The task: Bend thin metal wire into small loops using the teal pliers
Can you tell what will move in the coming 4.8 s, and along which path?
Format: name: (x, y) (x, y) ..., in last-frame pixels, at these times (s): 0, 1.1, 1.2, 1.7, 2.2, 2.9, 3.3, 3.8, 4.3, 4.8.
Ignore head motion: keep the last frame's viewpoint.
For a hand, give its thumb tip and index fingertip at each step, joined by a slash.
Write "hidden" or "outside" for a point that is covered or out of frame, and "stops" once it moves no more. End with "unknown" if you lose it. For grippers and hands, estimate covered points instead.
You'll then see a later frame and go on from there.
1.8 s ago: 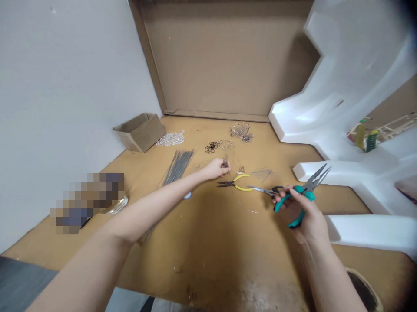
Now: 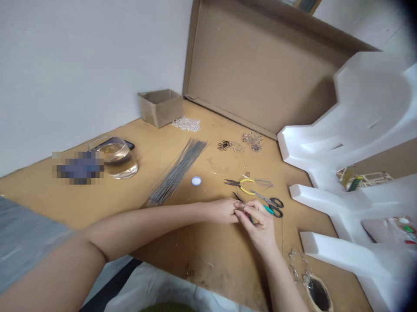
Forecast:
small bunch of short wires: (242, 209) (246, 217) (245, 217) (242, 217) (241, 220) (245, 213) (246, 210) (246, 210) (253, 209) (252, 209)
left hand: (244, 218)/(247, 220) (244, 224)/(241, 223) (244, 224)/(240, 222) (241, 224)/(241, 223) (241, 224)/(242, 222) (242, 224)/(239, 220) (238, 223)/(241, 217) (239, 221)/(237, 217) (255, 219)/(245, 236) (258, 215)/(252, 227)
right hand: (238, 213)/(234, 207) (243, 218)/(240, 217) (243, 218)/(240, 218) (240, 219)/(236, 216) (235, 222)/(234, 220) (244, 215)/(239, 217) (244, 215)/(240, 220) (243, 214)/(240, 220) (249, 211)/(248, 219) (253, 208)/(252, 224)

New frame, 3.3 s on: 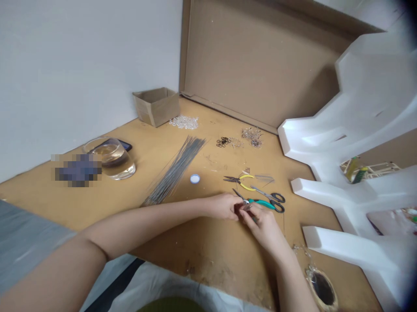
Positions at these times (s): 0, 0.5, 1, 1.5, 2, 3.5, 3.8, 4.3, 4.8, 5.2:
small bunch of short wires: (245, 206) (245, 206) (251, 205) (250, 205) (242, 193) (238, 186) (236, 182) (221, 160) (237, 193) (237, 197)
left hand: (238, 219)/(241, 214) (239, 218)/(237, 214) (254, 215)/(244, 232) (256, 211)/(251, 223) (240, 199)/(238, 208) (235, 189)/(234, 200) (233, 186)/(234, 197) (224, 171)/(227, 181) (234, 197)/(234, 208) (233, 202)/(234, 213)
right hand: (243, 211)/(240, 216) (243, 210)/(239, 217) (248, 207)/(247, 215) (252, 204)/(252, 220) (251, 221)/(255, 205) (254, 218)/(244, 202) (254, 220)/(244, 203) (251, 222)/(242, 208) (254, 220)/(244, 207) (251, 220)/(244, 212)

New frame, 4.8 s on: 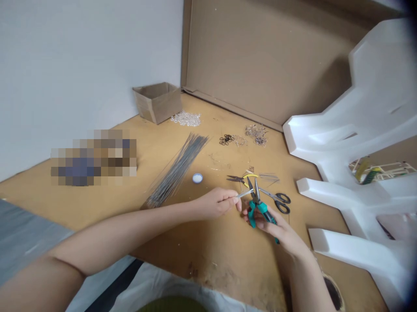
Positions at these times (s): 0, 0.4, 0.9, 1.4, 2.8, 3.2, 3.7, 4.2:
small bunch of short wires: (242, 195) (241, 199) (241, 201) (243, 206) (241, 204) (240, 203) (239, 202) (244, 205)
left hand: (238, 199)/(239, 211) (237, 205)/(239, 215) (238, 206)/(237, 217) (238, 211)/(236, 222) (234, 209)/(233, 217) (233, 207)/(232, 215) (233, 206)/(231, 214) (241, 209)/(236, 221)
right hand: (259, 224)/(249, 209) (257, 224)/(249, 215) (254, 219)/(251, 211) (251, 218)/(249, 215) (251, 211)/(250, 212) (249, 210)/(247, 206) (250, 209)/(250, 211) (250, 218)/(244, 213)

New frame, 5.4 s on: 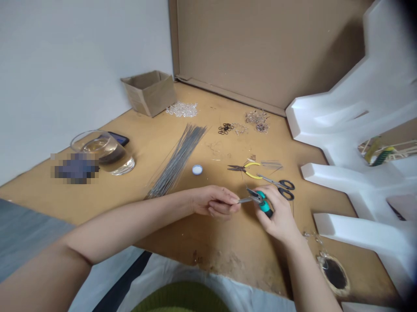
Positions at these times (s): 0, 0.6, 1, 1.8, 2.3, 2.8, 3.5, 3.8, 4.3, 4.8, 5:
small bunch of short wires: (244, 200) (243, 199) (244, 191) stops
left hand: (238, 202)/(233, 212) (236, 201)/(230, 209) (240, 195)/(236, 207) (240, 198)/(238, 210) (238, 194)/(237, 205) (236, 197)/(237, 205) (233, 196)/(231, 199) (235, 195)/(233, 199) (235, 197)/(234, 202) (234, 199)/(230, 201) (232, 198)/(229, 200)
right hand: (259, 207)/(253, 194) (255, 205)/(253, 201) (251, 202)/(247, 197) (252, 201)/(253, 204) (249, 200)/(247, 199) (250, 202)/(247, 200) (248, 197)/(255, 204) (245, 201)/(250, 211) (249, 198)/(250, 199) (249, 200)/(253, 205) (248, 198)/(252, 204)

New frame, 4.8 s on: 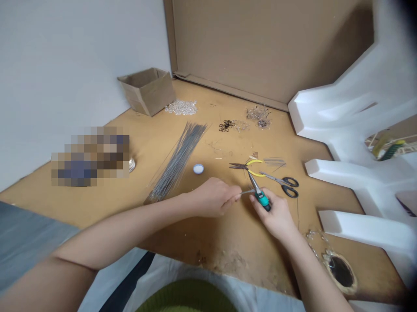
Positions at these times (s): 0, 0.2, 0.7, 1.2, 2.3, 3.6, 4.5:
teal-handled pliers: (261, 197) (260, 196) (273, 189) (277, 192) (293, 190) (336, 191) (288, 194)
small bunch of short wires: (246, 192) (245, 191) (247, 186) (251, 197) (257, 195) (291, 188) (287, 177)
left hand: (237, 199)/(233, 201) (235, 198)/(232, 200) (242, 192)/(239, 203) (249, 201)/(244, 214) (248, 201)/(244, 213) (297, 167)/(292, 176) (288, 179)/(285, 190)
right hand: (253, 199)/(256, 204) (251, 197)/(256, 203) (262, 194)/(260, 191) (263, 193)/(259, 194) (277, 188)/(272, 188) (318, 185)/(310, 188) (283, 202)/(272, 187)

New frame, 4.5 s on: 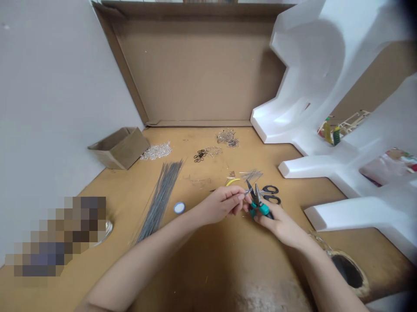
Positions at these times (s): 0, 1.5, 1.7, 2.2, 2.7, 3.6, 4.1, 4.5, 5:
teal-handled pliers: (258, 206) (254, 208) (254, 207) (253, 205) (273, 192) (269, 194) (266, 201) (257, 207) (255, 208)
small bunch of short wires: (247, 192) (245, 203) (244, 203) (244, 200) (252, 192) (248, 192) (249, 200) (244, 205) (241, 207)
left hand: (246, 195)/(250, 205) (243, 206)/(244, 216) (242, 206)/(244, 215) (243, 202)/(246, 210) (243, 191)/(248, 194) (242, 195)/(238, 205) (252, 203)/(248, 207) (249, 209)/(249, 204) (243, 209)/(245, 204)
right hand: (256, 216)/(244, 204) (246, 210)/(247, 215) (245, 209)/(248, 214) (247, 209)/(247, 209) (264, 195)/(262, 193) (259, 196)/(259, 194) (251, 205)/(252, 203) (244, 209)/(244, 205) (242, 210)/(243, 208)

